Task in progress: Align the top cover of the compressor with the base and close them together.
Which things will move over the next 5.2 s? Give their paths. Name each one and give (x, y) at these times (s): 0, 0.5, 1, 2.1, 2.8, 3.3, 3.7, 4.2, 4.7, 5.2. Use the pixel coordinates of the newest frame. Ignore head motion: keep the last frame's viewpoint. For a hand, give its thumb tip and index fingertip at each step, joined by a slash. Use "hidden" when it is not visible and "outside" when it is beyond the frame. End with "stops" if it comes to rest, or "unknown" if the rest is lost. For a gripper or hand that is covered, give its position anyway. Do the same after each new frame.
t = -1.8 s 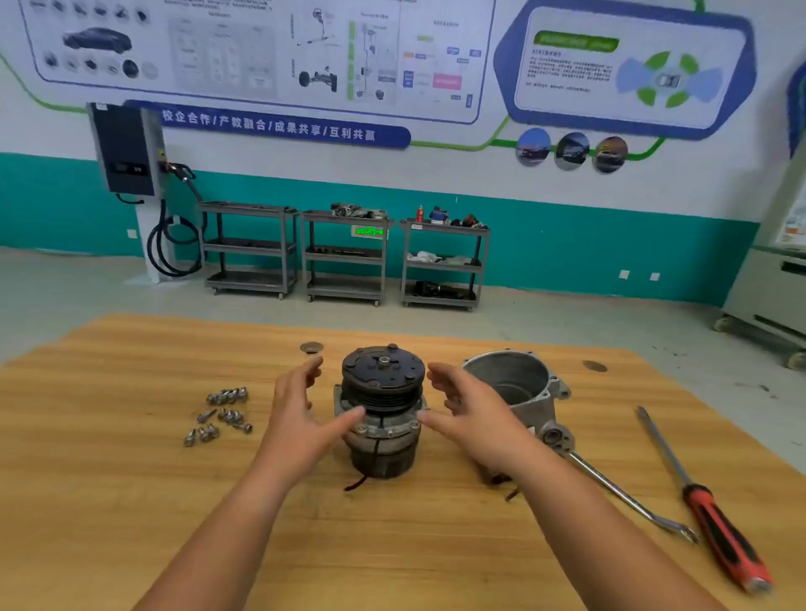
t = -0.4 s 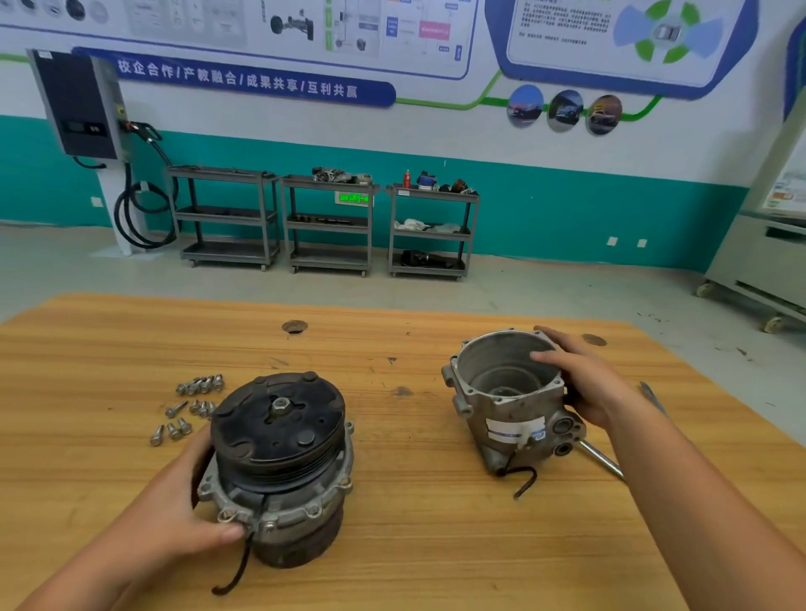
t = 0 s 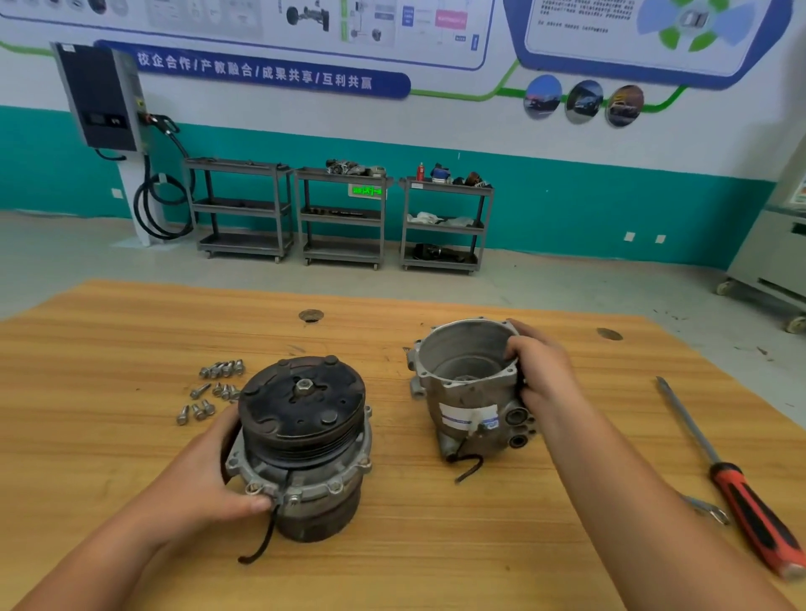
compressor top cover with black pulley: (304, 437) (302, 436) (303, 438) (297, 494) (346, 347) (405, 281) (414, 308) (423, 325) (421, 332) (422, 334)
gray metal compressor base housing: (471, 391) (431, 389) (442, 415) stops
left hand: (274, 515)/(265, 395) (275, 528)/(261, 390) (248, 504)/(262, 400) (242, 597)/(249, 472) (307, 441)/(292, 358) (382, 312)/(365, 289) (388, 342)/(369, 311) (397, 362)/(377, 326) (401, 374)/(378, 334) (403, 371)/(383, 334)
right hand: (504, 359)/(502, 320) (468, 359)/(468, 321) (495, 313)/(499, 291) (339, 574)/(359, 461) (421, 395)/(417, 287) (439, 272)/(444, 245) (461, 327)/(453, 286) (469, 347)/(463, 304) (463, 349)/(462, 307) (469, 355)/(466, 308)

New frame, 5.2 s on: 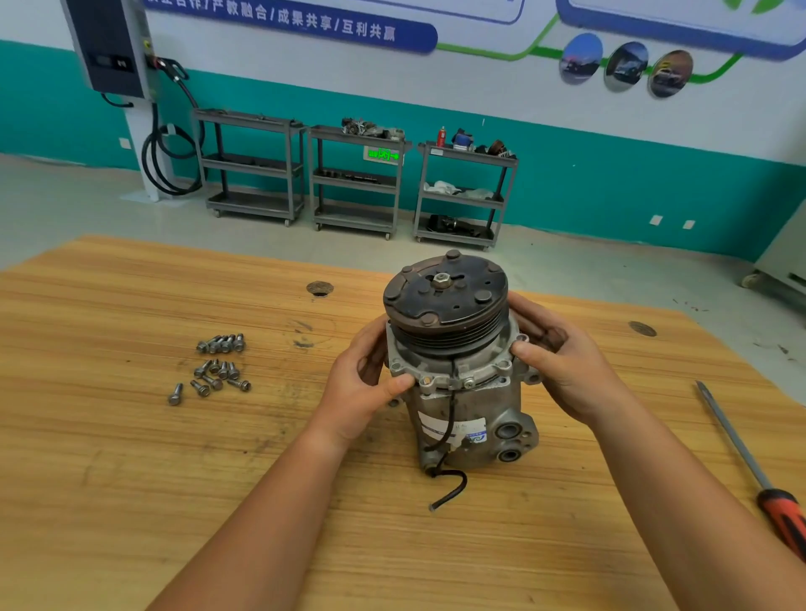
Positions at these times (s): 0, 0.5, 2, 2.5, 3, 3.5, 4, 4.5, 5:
compressor top cover with black pulley: (447, 326) (447, 326) (450, 326) (476, 330) (488, 330) (470, 332) (468, 329) (474, 334) (477, 335)
gray metal compressor base housing: (466, 427) (466, 427) (466, 426) (459, 429) (464, 430) (457, 434) (454, 433) (455, 441) (459, 443)
left hand: (424, 370)/(399, 320) (421, 374)/(398, 323) (425, 363)/(406, 324) (429, 363)/(404, 293) (441, 359)/(423, 308) (428, 368)/(415, 315) (425, 358)/(411, 313) (428, 354)/(417, 310) (429, 356)/(420, 309)
right hand: (502, 355)/(499, 298) (504, 357)/(499, 295) (509, 336)/(488, 296) (527, 353)/(514, 317) (527, 361)/(513, 320) (515, 382)/(493, 324) (513, 372)/(501, 320) (512, 376)/(499, 325) (520, 372)/(493, 324)

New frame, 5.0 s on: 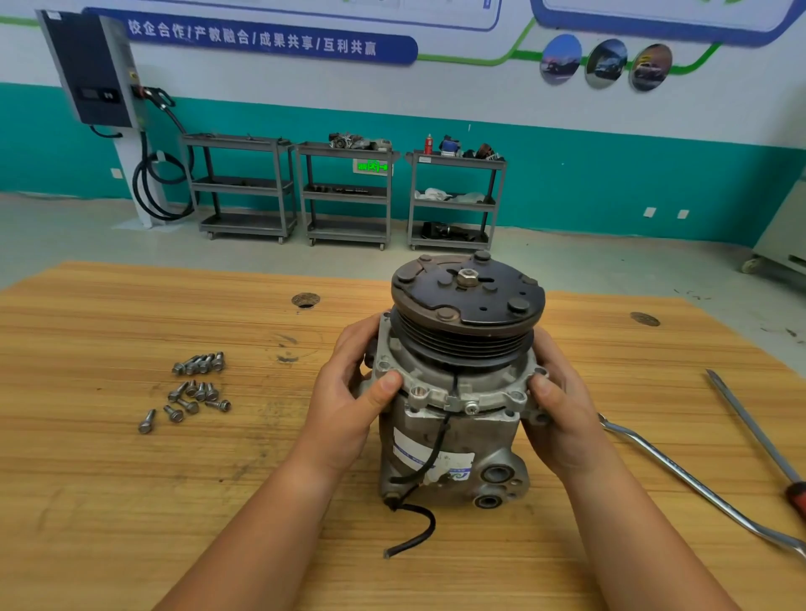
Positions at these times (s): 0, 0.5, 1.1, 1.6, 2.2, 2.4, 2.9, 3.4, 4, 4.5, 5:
compressor top cover with black pulley: (462, 334) (462, 339) (463, 337) (461, 342) (460, 343) (459, 343) (469, 343) (452, 338) (418, 337) (448, 302) (450, 274)
gray metal compressor base housing: (450, 456) (449, 456) (451, 466) (449, 471) (446, 470) (446, 469) (451, 468) (448, 458) (433, 456) (450, 427) (448, 392)
left hand: (408, 360)/(400, 311) (412, 385)/(399, 320) (405, 369)/(402, 313) (404, 370)/(403, 317) (402, 369)/(401, 320) (402, 368)/(401, 322) (410, 376)/(399, 318) (401, 362)/(389, 314) (368, 357)/(365, 315) (363, 316)/(388, 293) (366, 308)/(397, 294)
right hand: (510, 372)/(481, 322) (518, 384)/(497, 325) (508, 375)/(496, 327) (522, 378)/(500, 324) (517, 384)/(492, 325) (516, 386)/(492, 326) (518, 381)/(504, 315) (511, 372)/(495, 320) (474, 366)/(466, 320) (516, 337)/(486, 311) (520, 308)/(481, 320)

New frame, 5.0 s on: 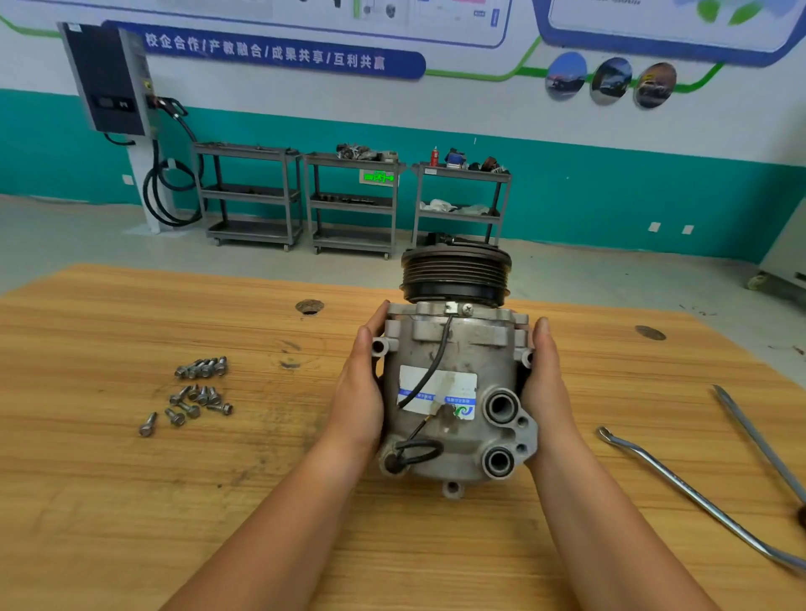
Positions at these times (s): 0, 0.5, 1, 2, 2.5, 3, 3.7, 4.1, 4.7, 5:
compressor top cover with black pulley: (455, 282) (451, 283) (456, 287) (395, 370) stops
gray metal compressor base housing: (451, 401) (448, 401) (456, 410) (424, 507) (431, 518) (428, 512) (427, 518) (428, 524) stops
left hand: (371, 314)/(401, 301) (362, 322)/(393, 296) (385, 331)/(397, 300) (329, 434)/(320, 370) (369, 462)/(332, 516) (358, 455)/(336, 506) (353, 459)/(336, 507) (358, 463)/(328, 516) (355, 456)/(327, 502) (351, 454)/(325, 497)
right hand: (525, 318)/(485, 329) (527, 322)/(491, 333) (525, 332)/(485, 334) (477, 395)/(453, 345) (488, 354)/(457, 331) (478, 324)/(443, 330) (464, 332)/(448, 339) (470, 338)/(476, 315) (444, 457)/(459, 439) (437, 458)/(460, 443)

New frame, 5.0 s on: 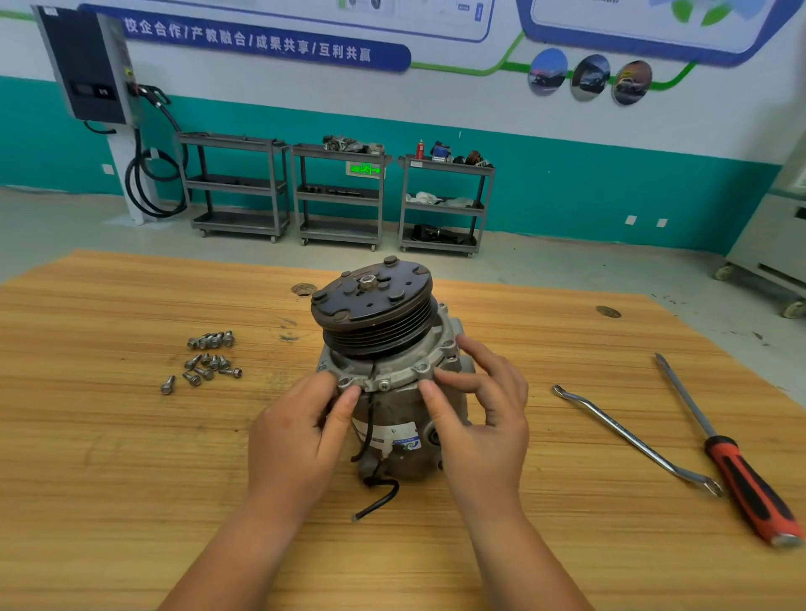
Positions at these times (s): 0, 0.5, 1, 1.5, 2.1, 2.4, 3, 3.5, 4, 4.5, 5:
compressor top cover with black pulley: (380, 325) (379, 327) (378, 325) (466, 321) (455, 314) (455, 314) (461, 315) (459, 317) (458, 319) (476, 322) (478, 329)
gray metal compressor base housing: (403, 432) (407, 433) (405, 431) (446, 425) (456, 421) (459, 422) (450, 426) (446, 426) (447, 427) (442, 422) (436, 419)
left hand: (349, 384)/(330, 418) (348, 391)/(328, 381) (323, 346)/(345, 325) (440, 393)/(391, 311) (460, 417)/(446, 365) (458, 403)/(433, 351) (424, 395)/(413, 350) (414, 322)/(418, 295) (414, 342)/(400, 306) (395, 322)/(381, 295) (403, 292)/(434, 288)
right hand: (414, 384)/(431, 372) (449, 289)/(419, 294) (432, 307)/(425, 308) (481, 314)/(459, 319) (483, 299)/(470, 330) (521, 360)/(518, 334) (492, 412)/(498, 377) (537, 293)/(503, 293) (502, 321)/(473, 317) (514, 370)/(514, 335) (532, 375)/(545, 356)

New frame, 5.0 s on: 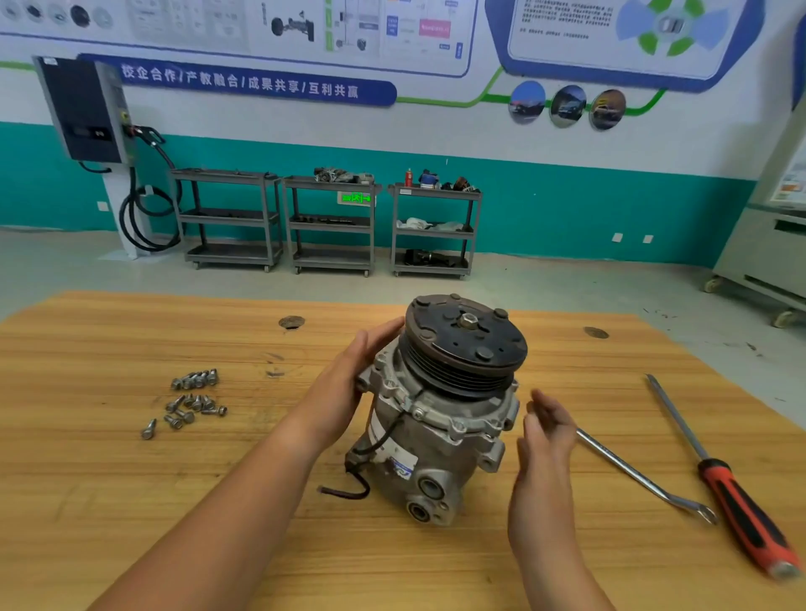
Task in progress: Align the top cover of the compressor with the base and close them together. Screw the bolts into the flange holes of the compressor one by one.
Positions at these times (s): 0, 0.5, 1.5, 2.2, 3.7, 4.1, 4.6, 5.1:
compressor top cover with black pulley: (456, 363) (453, 359) (378, 353) (408, 352) (458, 353) stops
gray metal compressor base housing: (418, 457) (416, 456) (390, 458) (409, 461) (426, 448) stops
small silver bolt: (149, 430) (149, 430) (149, 430) (149, 430) hidden (146, 430) (150, 430) (388, 355)
small silver bolt: (215, 411) (215, 411) (215, 411) (215, 411) (215, 411) (219, 413) (223, 417) (485, 392)
left hand: (379, 330)/(412, 322) (395, 375)/(407, 325) (343, 406)/(343, 353) (364, 391)/(346, 341) (147, 455)/(152, 430) (175, 426)/(153, 410) (153, 422)/(146, 418) (397, 366)/(400, 339)
right hand: (513, 408)/(525, 387) (475, 413)/(481, 359) (427, 401)/(426, 330) (453, 375)/(443, 339) (156, 479)/(153, 460) (205, 414)/(227, 392) (222, 416)/(234, 409) (478, 400)/(497, 385)

